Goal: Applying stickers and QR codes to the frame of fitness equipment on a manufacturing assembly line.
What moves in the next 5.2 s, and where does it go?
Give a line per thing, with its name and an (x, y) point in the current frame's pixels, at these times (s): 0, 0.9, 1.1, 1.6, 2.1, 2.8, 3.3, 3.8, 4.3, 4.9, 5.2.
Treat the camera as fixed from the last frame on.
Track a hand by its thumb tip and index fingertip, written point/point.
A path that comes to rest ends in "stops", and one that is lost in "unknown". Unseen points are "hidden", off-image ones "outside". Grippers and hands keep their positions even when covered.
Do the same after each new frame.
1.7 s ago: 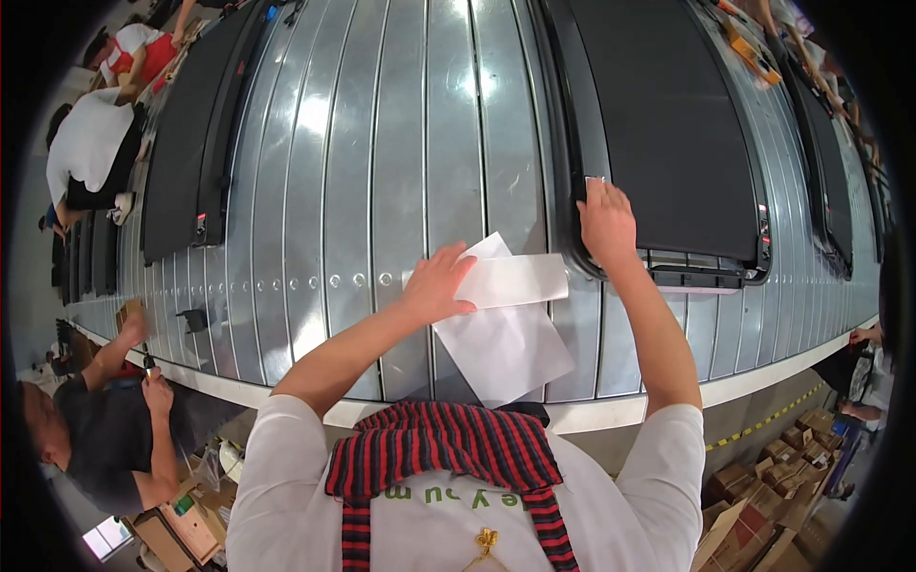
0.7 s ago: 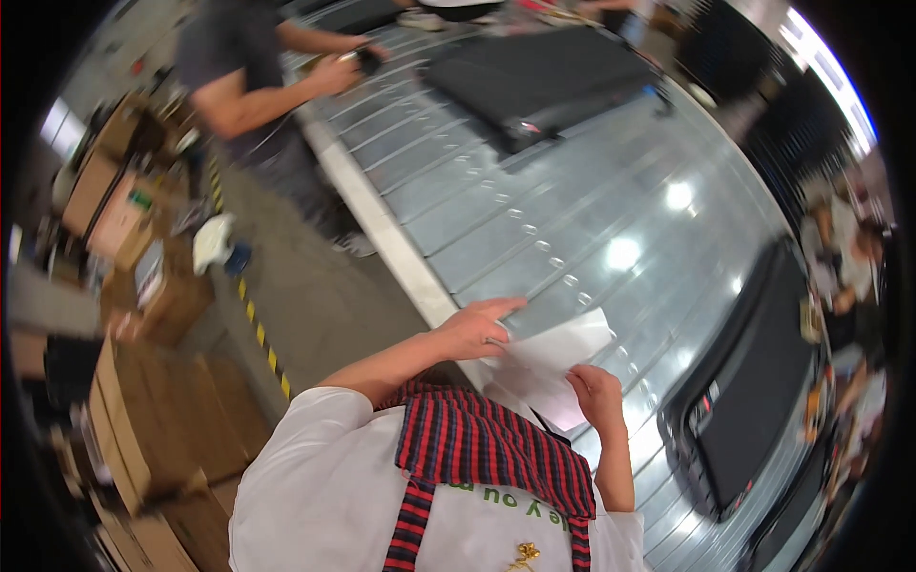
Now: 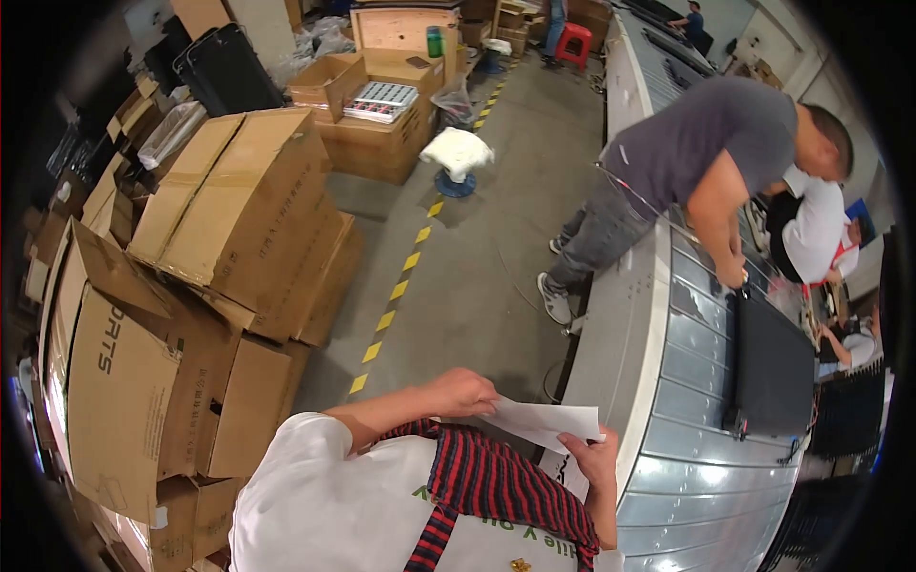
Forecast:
narrow white backing strip: (541, 420) (447, 155) (428, 130) (373, 93) (328, 73) (335, 82) stops
large white backing sheet: (563, 460) (464, 162) (462, 124) (443, 81) (414, 53) (376, 53) (344, 99) (341, 130) (341, 125) (331, 99) (340, 70)
strip of red and black warning stickers: (371, 109) (371, 109) (371, 109) (371, 109) (371, 109) (371, 109) (371, 109) (371, 109) (368, 113) (334, 64) (342, 70)
left hand: (491, 414)/(492, 405) (416, 163)/(413, 149) (392, 129)/(394, 123) (361, 91)/(362, 97) (319, 75)/(317, 83) (367, 54)/(369, 50) (338, 98)/(337, 105) (340, 124)/(341, 131) (341, 121)/(342, 128) (334, 98)/(337, 103) (330, 75)/(341, 79)
right hand: (558, 439)/(564, 423) (465, 153)/(460, 150) (460, 118)/(462, 118) (462, 67)/(466, 71) (426, 44)/(430, 45) (379, 53)/(381, 51) (391, 88)/(389, 85) (393, 125)/(386, 124) (387, 119)/(389, 120) (355, 66)/(352, 69) (362, 74)/(362, 74)

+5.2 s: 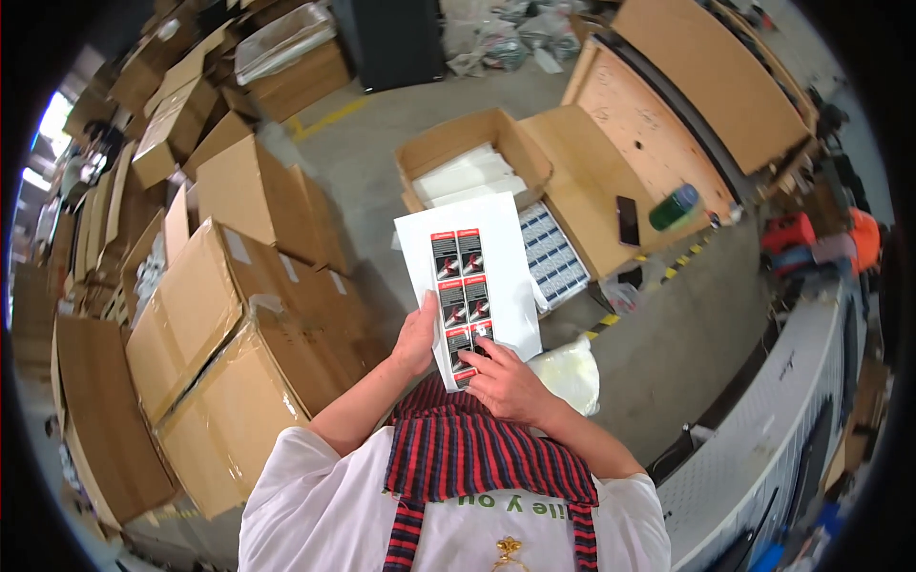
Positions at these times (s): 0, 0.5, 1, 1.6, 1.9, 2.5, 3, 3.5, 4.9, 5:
large white backing sheet: (467, 283) (567, 420) outside outside outside outside outside outside outside outside
strip of red and black warning stickers: (462, 303) (520, 451) outside outside outside outside outside outside outside outside
left hand: (435, 296)/(459, 300) (516, 432)/(528, 421) outside outside outside outside outside outside stops
right hand: (473, 393)/(478, 385) (549, 470)/(564, 456) outside outside outside outside outside outside outside outside

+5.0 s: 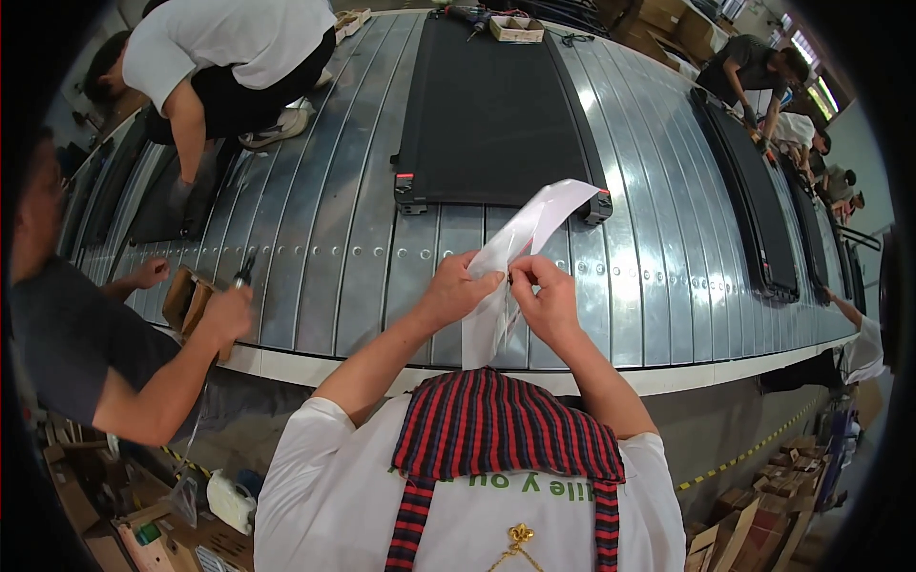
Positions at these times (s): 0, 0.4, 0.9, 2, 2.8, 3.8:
large white backing sheet: (508, 257) (496, 257) (481, 239) (488, 214) (542, 231) (603, 273)
strip of red and black warning stickers: (507, 307) (493, 305) (491, 295) (485, 297) (540, 296) (587, 283)
single red and black warning sticker: hidden hidden hidden (434, 250) (670, 219) hidden
left hand: (499, 276)/(500, 267) (486, 275)/(488, 266) (457, 265)/(461, 259) (462, 255)/(465, 242) (496, 256)/(492, 247) (592, 212)/(578, 209)
right hand: (517, 273)/(517, 267) (501, 275)/(503, 268) (493, 270)/(490, 272) (467, 257)/(462, 245) (638, 261)/(667, 235) (634, 273)/(634, 248)

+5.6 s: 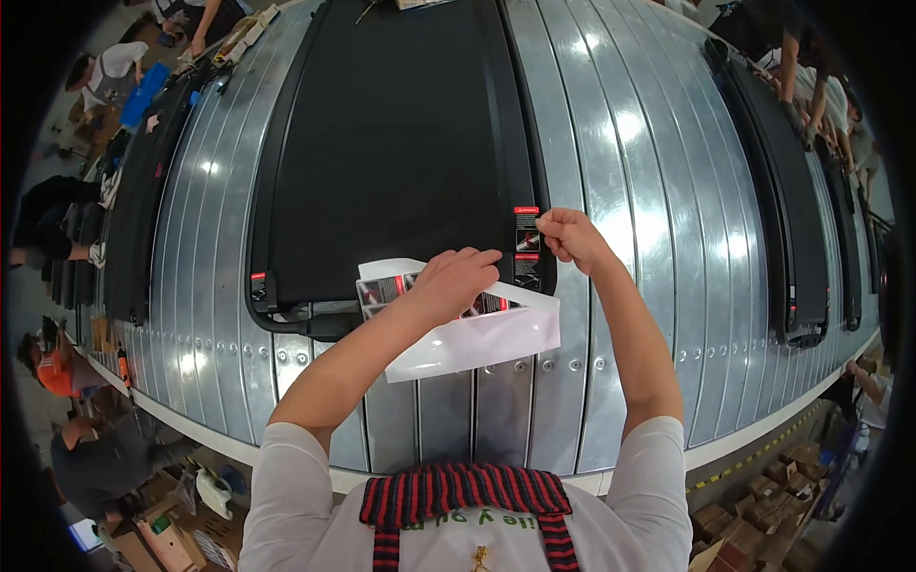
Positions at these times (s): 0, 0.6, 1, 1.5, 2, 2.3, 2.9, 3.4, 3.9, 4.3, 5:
large white backing sheet: (465, 332) (475, 328) (476, 329) (477, 330) (476, 326) (477, 327) (467, 314) (391, 330) (244, 387) (240, 350) (243, 446)
strip of red and black warning stickers: (447, 297) (458, 290) (456, 289) (458, 287) (460, 286) (460, 283) (462, 288) (341, 361) (242, 403) (190, 390) (243, 483)
left hand: (476, 287)/(481, 282) (482, 281)/(496, 274) (486, 279)/(494, 274) (488, 278)/(495, 273) (486, 280)/(497, 275) (485, 284)/(500, 274) (474, 268)/(476, 257) (317, 345)/(329, 318) (225, 408)/(235, 396) (183, 393)/(186, 388) (235, 491)/(239, 481)
right hand: (539, 221)/(545, 232) (537, 223)/(542, 231) (537, 220)/(545, 228) (538, 222)/(544, 229) (539, 222)/(544, 230) (537, 223)/(545, 233) (543, 197)/(568, 188) (418, 384)/(417, 351) (252, 446)/(250, 424) (231, 391)/(237, 369) (237, 443)/(250, 448)

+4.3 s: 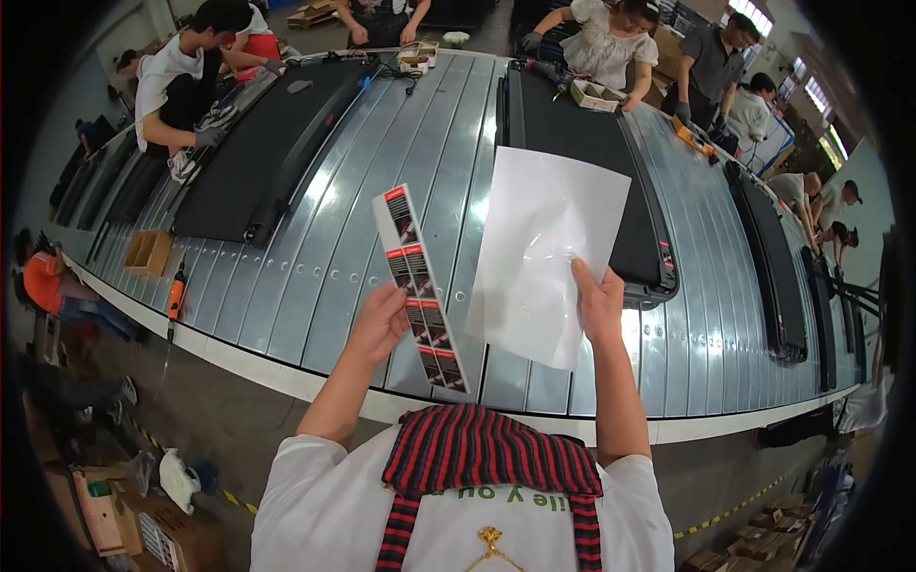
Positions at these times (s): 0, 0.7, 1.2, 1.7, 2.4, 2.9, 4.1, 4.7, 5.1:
large white backing sheet: (544, 255) (425, 374) (320, 481) outside (175, 559) (146, 556) outside stops
strip of red and black warning stickers: (419, 290) (424, 420) (355, 537) (265, 555) (159, 515) (151, 484) (137, 502) (144, 474) (152, 477)
left hand: (402, 293)/(411, 289) (406, 433)/(405, 424) (343, 549)/(342, 538) outside outside outside (164, 557)/(163, 557) (173, 525)/(170, 533) (174, 526)/(172, 529)
right hand: (579, 262)/(571, 255) (475, 352)/(478, 364) (362, 532)/(350, 525) (260, 553)/(260, 550) (158, 512)/(160, 513) (150, 481)/(151, 480) (135, 500)/(137, 501) (141, 474)/(144, 474) (149, 477)/(152, 478)

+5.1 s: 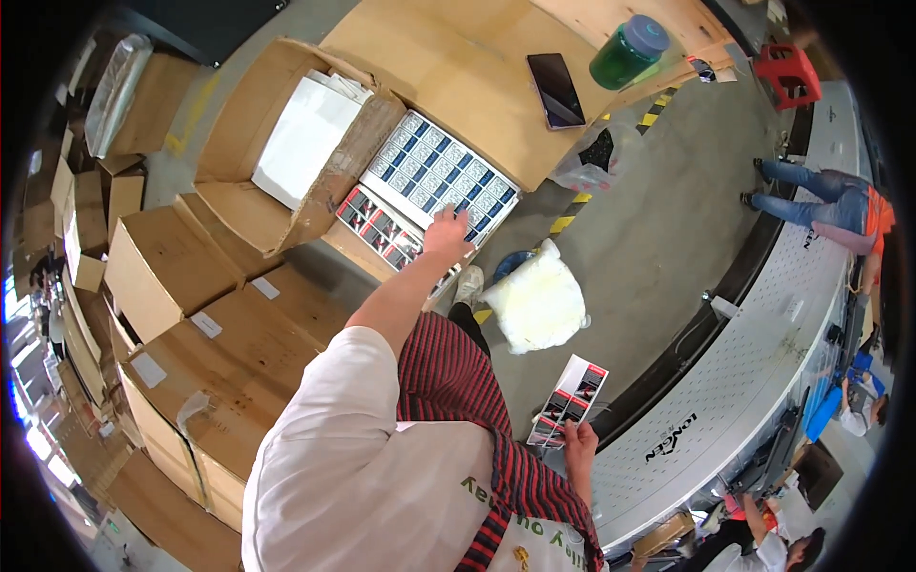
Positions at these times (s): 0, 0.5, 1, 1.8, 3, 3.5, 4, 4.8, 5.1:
strip of red and black warning stickers: (568, 403) (574, 384) (576, 373) (465, 262) (451, 253) (501, 312) (509, 352) (520, 413) (556, 503)
sheet of blue QR code stickers: (442, 180) (441, 178) (434, 174) (413, 159) (411, 163) (403, 164) (445, 209) (530, 270) (611, 445)
left hand: (468, 246)/(461, 212) (455, 222)/(454, 220) (444, 207)/(444, 207) (441, 208)/(442, 205) (441, 219)/(438, 217) (424, 204)/(421, 209) (410, 262)/(401, 242) (474, 251)/(483, 229) (580, 416)/(582, 404)
right hand: (569, 422)/(564, 423) (577, 404)/(572, 402) (578, 393)/(573, 392) (473, 215)/(474, 232) (460, 215)/(460, 221) (482, 269)/(499, 291) (506, 264)/(507, 256) (520, 440)/(531, 431) (540, 521)/(544, 515)

